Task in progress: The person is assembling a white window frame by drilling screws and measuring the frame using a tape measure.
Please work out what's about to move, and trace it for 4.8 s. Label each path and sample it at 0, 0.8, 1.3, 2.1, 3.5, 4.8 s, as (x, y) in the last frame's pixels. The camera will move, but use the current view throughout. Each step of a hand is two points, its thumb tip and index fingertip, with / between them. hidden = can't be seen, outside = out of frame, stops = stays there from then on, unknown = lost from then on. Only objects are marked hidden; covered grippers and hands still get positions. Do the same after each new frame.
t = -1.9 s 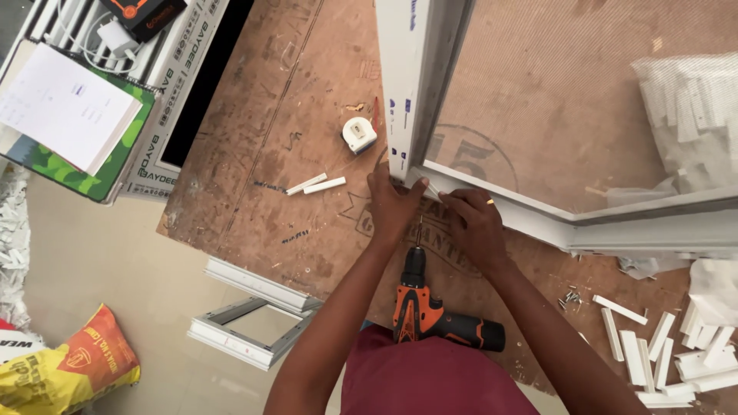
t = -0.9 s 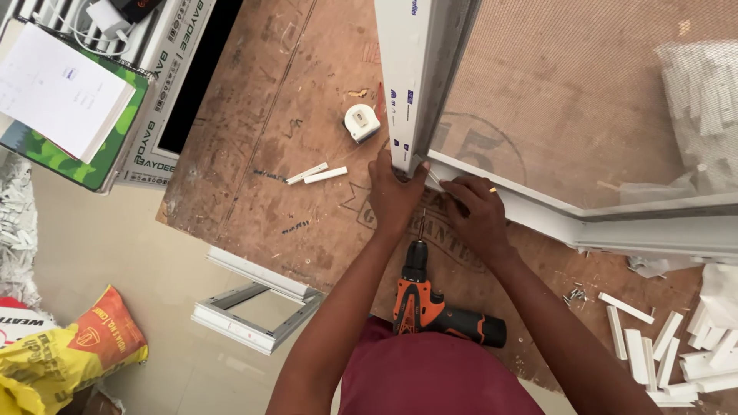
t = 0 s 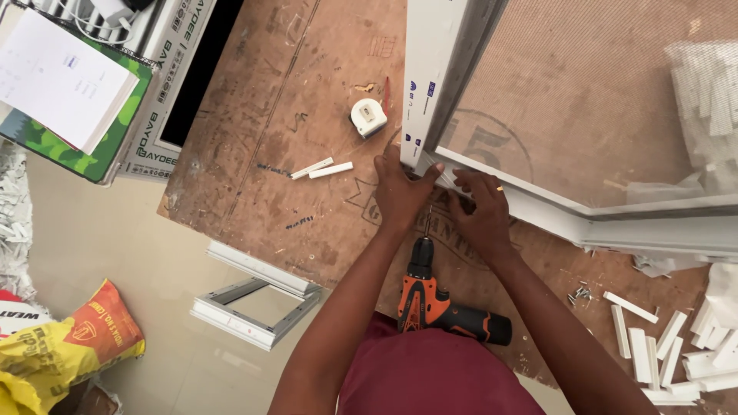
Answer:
orange and black cordless drill: (427, 302) (425, 302) (466, 302) (500, 183) (484, 171) (501, 177)
right hand: (452, 196)/(456, 174) (454, 339)/(431, 275) (483, 340)/(483, 280) (500, 215)/(520, 178) (484, 201)/(510, 174) (497, 210)/(519, 173)

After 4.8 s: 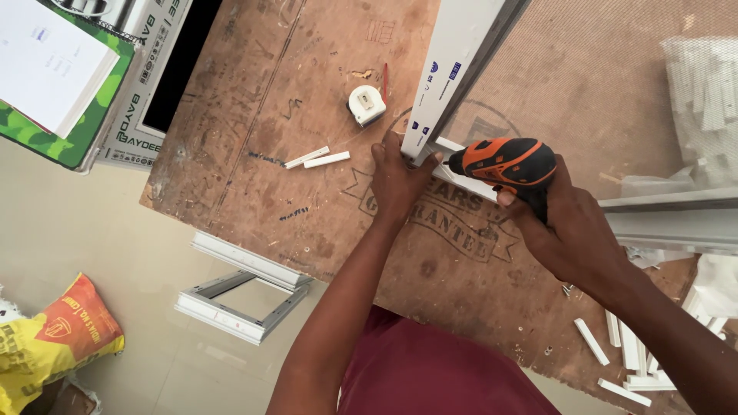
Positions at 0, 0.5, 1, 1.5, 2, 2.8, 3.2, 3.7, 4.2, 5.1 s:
orange and black cordless drill: (511, 167) (525, 170) (562, 186) (565, 208) (564, 210) (562, 205) (560, 204) (559, 204) (542, 186) (529, 173)
left hand: (441, 156)/(405, 145) (441, 156)/(406, 143) (428, 160)/(393, 146) (457, 194)/(458, 181) (458, 196)/(461, 187) (458, 192)/(430, 161) (457, 183)/(418, 151) (454, 183)/(419, 150) (451, 183)/(426, 150) (451, 187)/(436, 157)
right hand: (505, 201)/(527, 164) (518, 205)/(540, 170) (549, 218)/(572, 189) (555, 245)/(570, 208) (552, 244)/(569, 214) (551, 243)/(574, 209) (549, 236)/(570, 215) (550, 239)/(570, 207) (530, 217)/(554, 186) (518, 206)/(543, 175)

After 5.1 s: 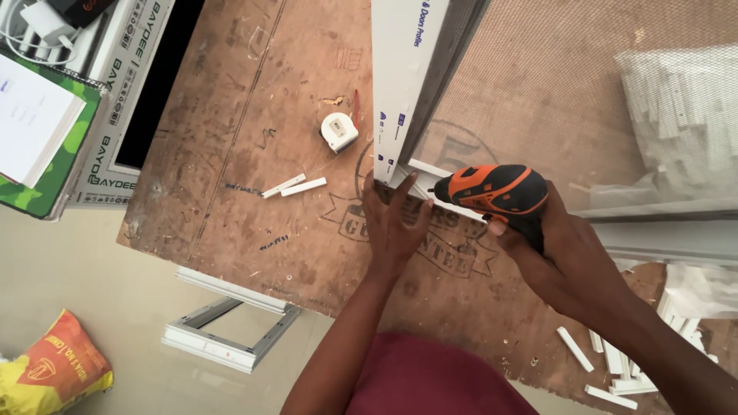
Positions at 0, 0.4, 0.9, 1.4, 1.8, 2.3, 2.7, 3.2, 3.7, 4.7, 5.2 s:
orange and black cordless drill: (499, 194) (480, 189) (464, 185) (454, 178) (451, 170) (451, 170) (447, 172) (446, 175) (446, 177) (525, 238) (471, 322)
small white plastic strip: (421, 189) (419, 190) (415, 191) (415, 191) (413, 189) hidden hidden hidden hidden (411, 183) (408, 181)
right hand: (490, 228)/(514, 194) (483, 225)/(497, 193) (460, 215)/(486, 192) (454, 211)/(480, 183) (451, 206)/(478, 172) (451, 206)/(481, 166) (454, 210)/(477, 166) (454, 212)/(476, 171) (453, 214)/(475, 170) (508, 272)/(530, 229) (480, 348)/(479, 305)

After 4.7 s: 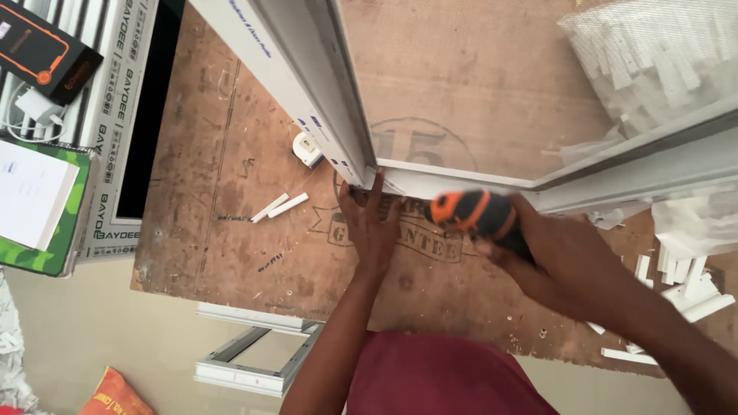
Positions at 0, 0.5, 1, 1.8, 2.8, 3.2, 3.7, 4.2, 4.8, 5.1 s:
orange and black cordless drill: (479, 216) (459, 309) (461, 302) (461, 302) (461, 302) (461, 302) (448, 307) (429, 280) (389, 192) (378, 183)
left hand: (403, 203)/(382, 171) (401, 198)/(383, 170) (394, 198)/(385, 170) (424, 231)/(414, 222) (461, 252)/(456, 246) (454, 240)/(456, 243) (415, 215)/(418, 227) (389, 201)/(399, 198) (385, 213)/(374, 186) (392, 216)/(369, 185)
right hand: (474, 252)/(493, 208) (478, 335)/(469, 292) (505, 312)/(497, 288) (521, 243)/(528, 230) (458, 239)/(458, 231) (456, 252)/(460, 230) (492, 320)/(451, 284) (466, 295)/(433, 240) (407, 216)/(419, 176) (393, 205)/(412, 168)

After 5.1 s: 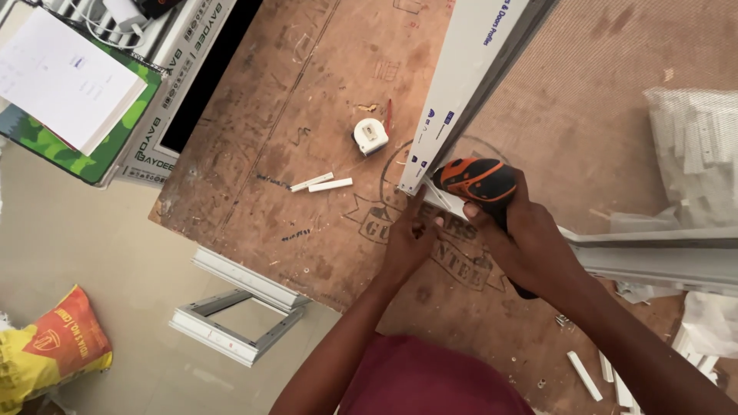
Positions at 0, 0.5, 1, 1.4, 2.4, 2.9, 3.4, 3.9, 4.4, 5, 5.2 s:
orange and black cordless drill: (479, 184) (476, 180) (469, 174) (464, 172) (464, 170) (463, 169) (461, 168) (460, 168) (461, 168) (456, 170) (455, 170)
right hand: (472, 210)/(495, 181) (469, 205)/(491, 178) (460, 198)/(487, 171) (454, 199)/(486, 174) (453, 195)/(488, 172) (452, 193)/(485, 172) (451, 196)/(485, 170) (454, 197)/(487, 168) (453, 194)/(488, 164) (448, 198)/(482, 169) (452, 201)/(484, 164)

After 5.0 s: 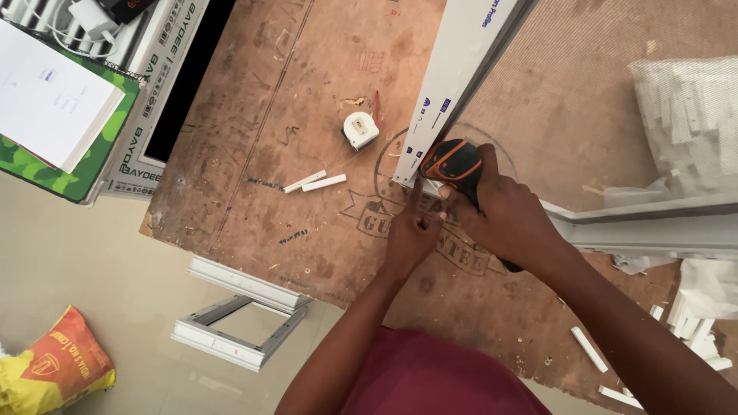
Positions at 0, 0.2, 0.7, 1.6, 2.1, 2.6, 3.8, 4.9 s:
orange and black cordless drill: (454, 165) (453, 164) (488, 181) (410, 309) (412, 295) stops
small white plastic strip: (589, 349) (589, 349) (589, 349) (589, 349) (547, 319) (504, 289) (447, 195) (438, 189)
left hand: (441, 217)/(413, 177) (441, 215)/(412, 178) (440, 215)/(413, 171) (437, 220)/(427, 203) (474, 246)/(469, 232) (514, 281)/(519, 256) (451, 201)/(442, 178) (439, 220)/(441, 171)
right hand: (448, 194)/(481, 161) (452, 197)/(483, 156) (479, 216)/(509, 187) (425, 328)/(407, 291) (584, 335)/(589, 314) (537, 281)/(538, 266) (473, 206)/(470, 195) (464, 207)/(464, 191)

